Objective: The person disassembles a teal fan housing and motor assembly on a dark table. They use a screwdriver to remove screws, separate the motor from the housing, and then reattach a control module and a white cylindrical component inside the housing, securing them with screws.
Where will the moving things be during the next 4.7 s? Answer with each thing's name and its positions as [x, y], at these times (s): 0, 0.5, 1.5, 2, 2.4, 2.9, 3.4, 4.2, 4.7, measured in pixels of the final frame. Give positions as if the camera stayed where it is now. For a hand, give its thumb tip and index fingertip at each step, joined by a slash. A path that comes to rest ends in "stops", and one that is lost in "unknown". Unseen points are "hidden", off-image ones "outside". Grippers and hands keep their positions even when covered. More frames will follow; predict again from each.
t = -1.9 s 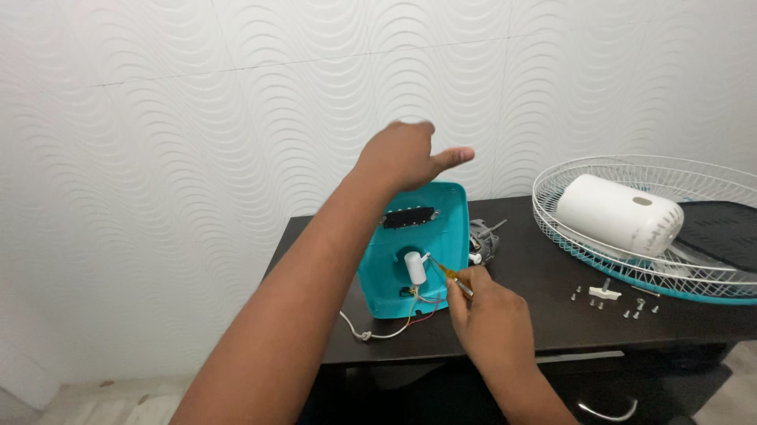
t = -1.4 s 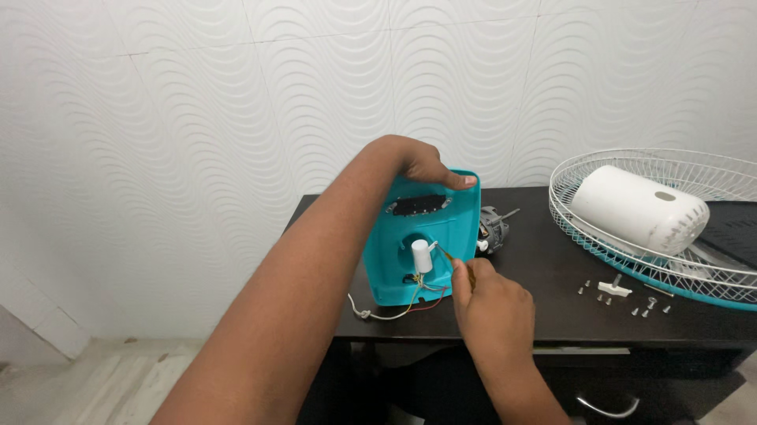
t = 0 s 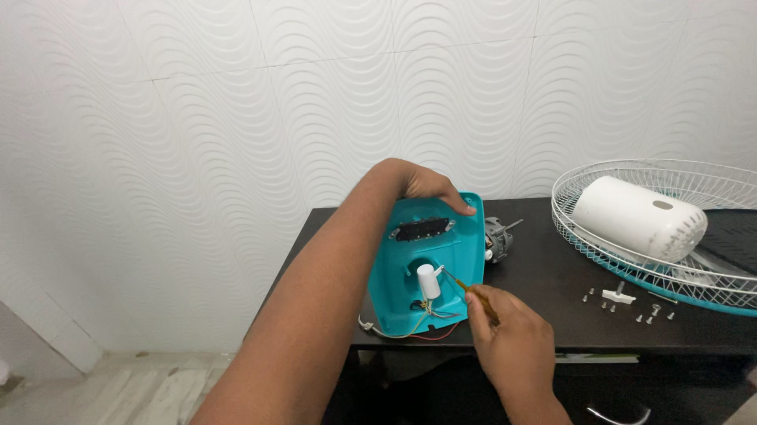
yellow-handled screwdriver: [472, 294] [474, 289] [462, 286] [470, 286] [462, 285] [468, 283] [457, 276] [449, 270] [460, 278]
right hand: [469, 296]/[475, 291] [470, 298]/[480, 285] [462, 301]/[463, 278] [472, 296]/[478, 285] [474, 315]/[468, 287] [471, 290]/[475, 284] [464, 291]/[468, 282] stops

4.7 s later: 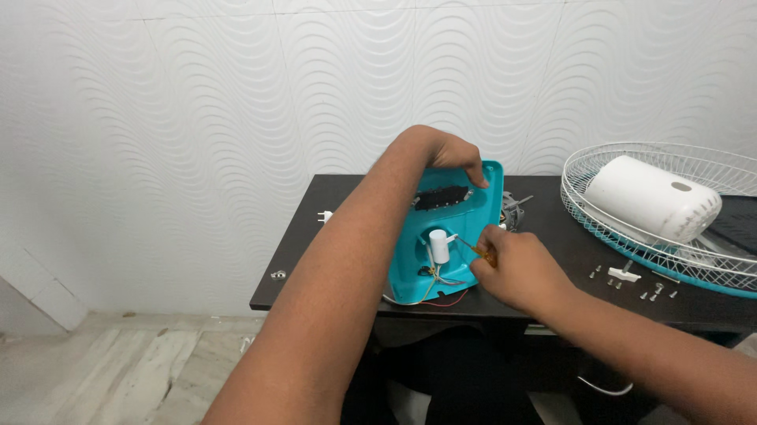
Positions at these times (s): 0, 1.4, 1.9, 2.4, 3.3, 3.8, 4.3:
teal fan base housing: [445, 231] [443, 235] [446, 234] [450, 230] [443, 225] [429, 219] [432, 224]
yellow-handled screwdriver: [479, 250] [470, 249] [466, 245] [481, 251] [547, 245] [573, 247] [573, 247]
left hand: [483, 192]/[473, 178] [481, 191]/[465, 177] [476, 195]/[469, 183] [475, 209]/[467, 189] [469, 186]/[470, 130] [389, 286]/[374, 257] [393, 280]/[381, 263]
right hand: [478, 260]/[485, 254] [468, 253]/[465, 252] [480, 281]/[472, 252] [469, 257]/[465, 263] [533, 255]/[535, 251] [579, 253]/[560, 245] [522, 263]/[518, 255]

